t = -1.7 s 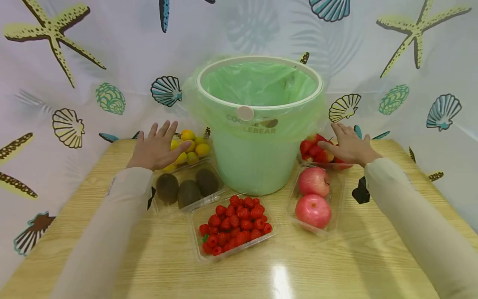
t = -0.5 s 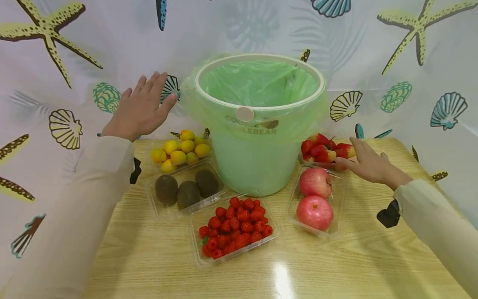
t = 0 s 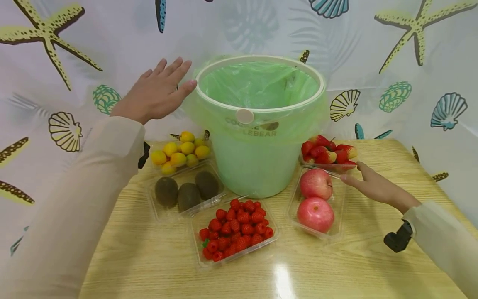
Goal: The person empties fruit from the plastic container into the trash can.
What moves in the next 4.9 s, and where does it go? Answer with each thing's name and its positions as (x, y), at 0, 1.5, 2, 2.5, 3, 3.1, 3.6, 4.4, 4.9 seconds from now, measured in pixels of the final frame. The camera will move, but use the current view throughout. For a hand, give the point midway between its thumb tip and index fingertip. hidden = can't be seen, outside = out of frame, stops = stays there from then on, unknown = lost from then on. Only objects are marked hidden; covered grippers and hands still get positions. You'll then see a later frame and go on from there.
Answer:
clear plastic apple tray: (318, 202) (318, 202) (319, 203) (321, 203) (323, 202) (328, 199) (337, 187) (358, 153) (376, 124)
bright pink-red apple: (315, 214) (315, 214) (317, 215) (319, 215) (322, 212) (325, 210) (336, 196) (357, 154) (374, 124)
pale pink-red apple: (316, 184) (316, 184) (316, 184) (319, 185) (322, 182) (326, 180) (335, 167) (354, 129) (368, 98)
right hand: (325, 166) (316, 199) (318, 195) (319, 196) (320, 195) (323, 193) (335, 182) (354, 144) (368, 119)

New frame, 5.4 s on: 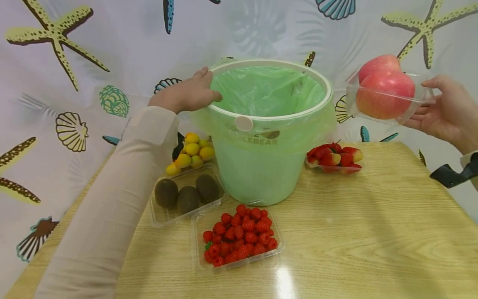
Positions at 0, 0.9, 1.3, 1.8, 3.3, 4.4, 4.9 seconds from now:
clear plastic apple tray: (366, 107) (337, 72) (316, 72) (295, 76) (276, 79) (284, 79) (307, 71)
bright pink-red apple: (364, 107) (334, 72) (311, 73) (291, 84) hidden hidden hidden
pale pink-red apple: (363, 80) (341, 43) (321, 45) (301, 49) hidden hidden hidden

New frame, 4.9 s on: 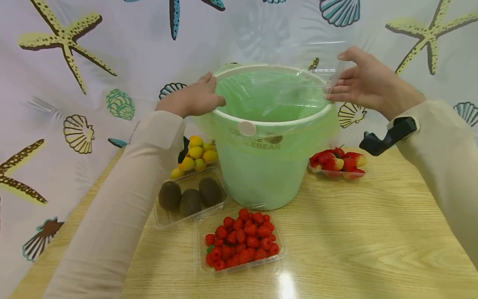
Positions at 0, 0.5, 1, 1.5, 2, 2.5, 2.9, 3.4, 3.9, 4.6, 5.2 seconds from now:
clear plastic apple tray: (310, 76) (333, 76) (350, 79) (376, 89) (378, 115) (372, 134) (368, 150) (357, 170) (348, 188) (336, 209) (332, 212)
right hand: (314, 73) (329, 74) (346, 77) (384, 82) (385, 104) (376, 124) (371, 141) (358, 165) (345, 183) (329, 196) (328, 201)

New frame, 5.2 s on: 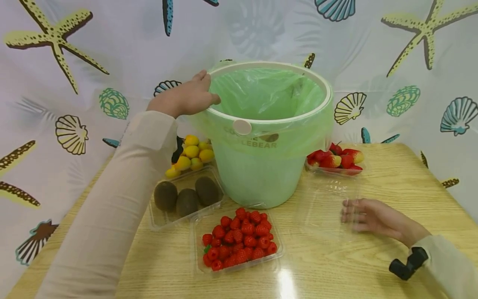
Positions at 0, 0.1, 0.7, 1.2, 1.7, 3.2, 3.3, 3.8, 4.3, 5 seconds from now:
clear plastic mixed-fruit tray: (335, 166) (335, 166) (335, 166) (335, 166) (335, 166) (340, 169) (339, 169) (338, 168) (342, 166) (357, 157)
bunch of small red and yellow fruit: (335, 159) (335, 159) (335, 159) (335, 159) (335, 159) (337, 160) (336, 160) (335, 160) (341, 158) (355, 151)
right hand: (325, 198) (325, 198) (324, 200) (327, 191) (333, 178) (338, 158) (337, 157) (336, 161) (338, 163) (353, 154)

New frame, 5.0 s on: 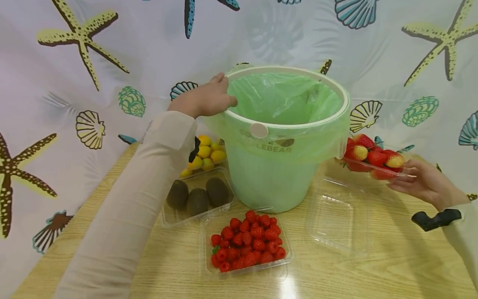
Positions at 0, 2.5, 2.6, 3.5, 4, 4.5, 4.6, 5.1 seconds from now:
clear plastic mixed-fruit tray: (373, 164) hidden hidden (348, 74) (328, 80) (317, 86) (315, 86) (308, 83)
bunch of small red and yellow fruit: (371, 158) hidden hidden (344, 68) (325, 73) (314, 79) (311, 81) (303, 91)

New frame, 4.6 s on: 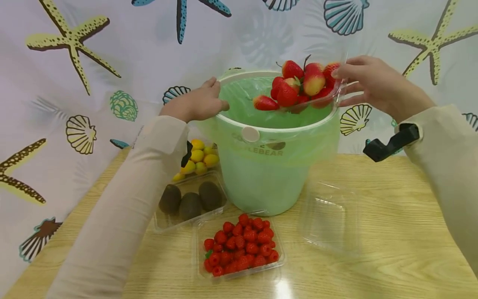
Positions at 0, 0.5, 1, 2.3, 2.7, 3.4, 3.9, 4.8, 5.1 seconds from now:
clear plastic mixed-fruit tray: (304, 90) (298, 87) (299, 84) (332, 81) (351, 82) (395, 106) (383, 142) (349, 176) (344, 178)
bunch of small red and yellow fruit: (300, 86) (293, 94) (272, 113) hidden hidden hidden hidden hidden hidden
right hand: (311, 79) (303, 77) (300, 80) (337, 79) (357, 78) (394, 108) (379, 138) (349, 166) (344, 168)

